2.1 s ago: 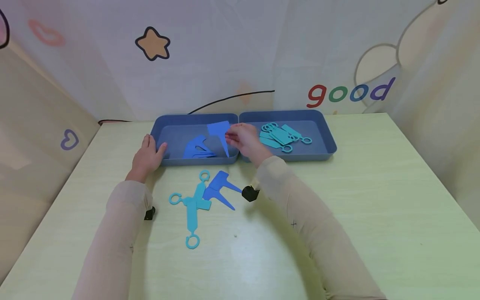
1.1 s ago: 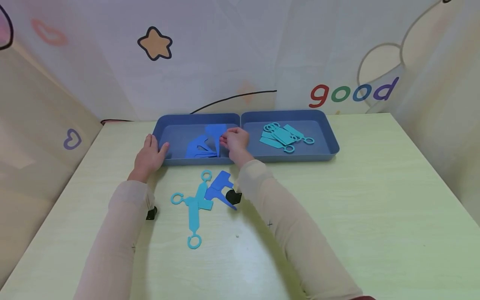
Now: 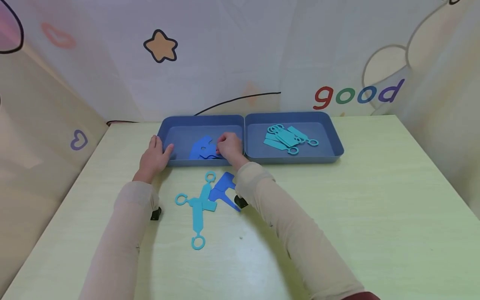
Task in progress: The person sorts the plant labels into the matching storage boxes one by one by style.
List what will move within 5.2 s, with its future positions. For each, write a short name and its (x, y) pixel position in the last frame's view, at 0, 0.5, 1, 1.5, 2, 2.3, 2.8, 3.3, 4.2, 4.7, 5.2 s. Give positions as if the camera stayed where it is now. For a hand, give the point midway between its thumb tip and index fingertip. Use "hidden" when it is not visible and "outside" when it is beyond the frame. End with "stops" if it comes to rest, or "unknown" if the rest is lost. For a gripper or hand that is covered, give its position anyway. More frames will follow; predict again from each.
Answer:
right hand: (223, 145) (226, 144) (257, 145) (299, 137) (327, 135) stops

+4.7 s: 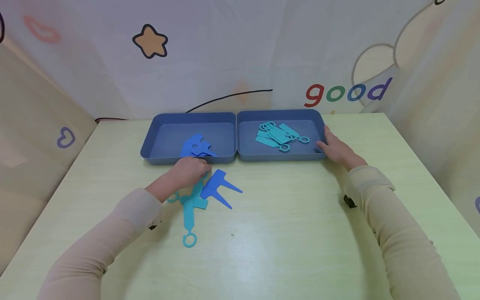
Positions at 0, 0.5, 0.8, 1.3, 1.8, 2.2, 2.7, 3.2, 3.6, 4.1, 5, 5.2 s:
teal ring-top plant label: (197, 189) (197, 188) (196, 187) (193, 185) (192, 178) (197, 170) (224, 156) (248, 147) (262, 140) (270, 136) (274, 141) (275, 142)
left hand: (211, 172) (206, 172) (207, 171) (201, 163) (193, 157) (193, 152) (210, 149) (231, 144) (243, 139) (260, 136) (262, 142) (261, 145)

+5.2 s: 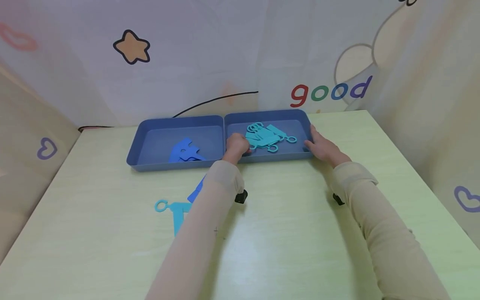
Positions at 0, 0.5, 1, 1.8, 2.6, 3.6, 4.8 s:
teal ring-top plant label: (178, 207) (178, 207) (178, 207) (178, 207) (178, 207) (179, 205) (192, 178)
left hand: (249, 146) (249, 147) (250, 146) (221, 165) (186, 195) (168, 203) (184, 183)

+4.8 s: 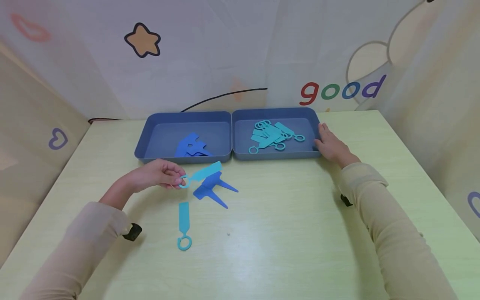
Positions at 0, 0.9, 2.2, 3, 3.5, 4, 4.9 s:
teal ring-top plant label: (203, 173) (252, 143) (274, 131) (268, 137) (268, 140) (264, 143) (264, 143)
left hand: (191, 178) (237, 152) (264, 137) (263, 143) (262, 143) (251, 144) (211, 183)

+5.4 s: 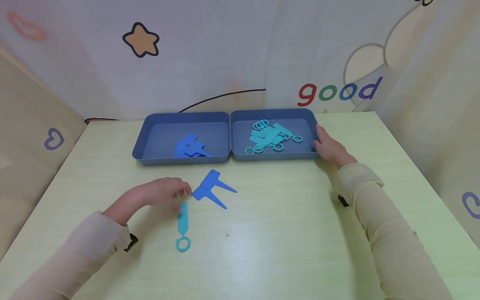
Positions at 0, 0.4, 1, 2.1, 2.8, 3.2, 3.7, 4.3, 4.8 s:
teal ring-top plant label: (183, 223) (183, 223) (184, 222) (197, 217) (197, 211) (199, 200) (218, 172) (249, 142) (260, 126)
left hand: (192, 199) (191, 204) (189, 206) (188, 204) (189, 199) (189, 191) (205, 169) (234, 145) (247, 133)

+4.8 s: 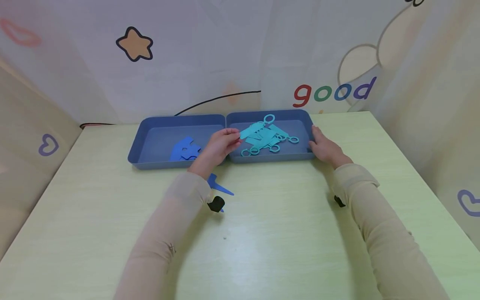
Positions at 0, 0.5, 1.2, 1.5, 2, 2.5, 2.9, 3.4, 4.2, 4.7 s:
teal ring-top plant label: (255, 128) (264, 127) (264, 136) stops
left hand: (243, 135) (254, 133) (256, 139) (254, 143) (254, 142) (252, 136) (244, 150) (232, 175) (214, 181) (214, 180)

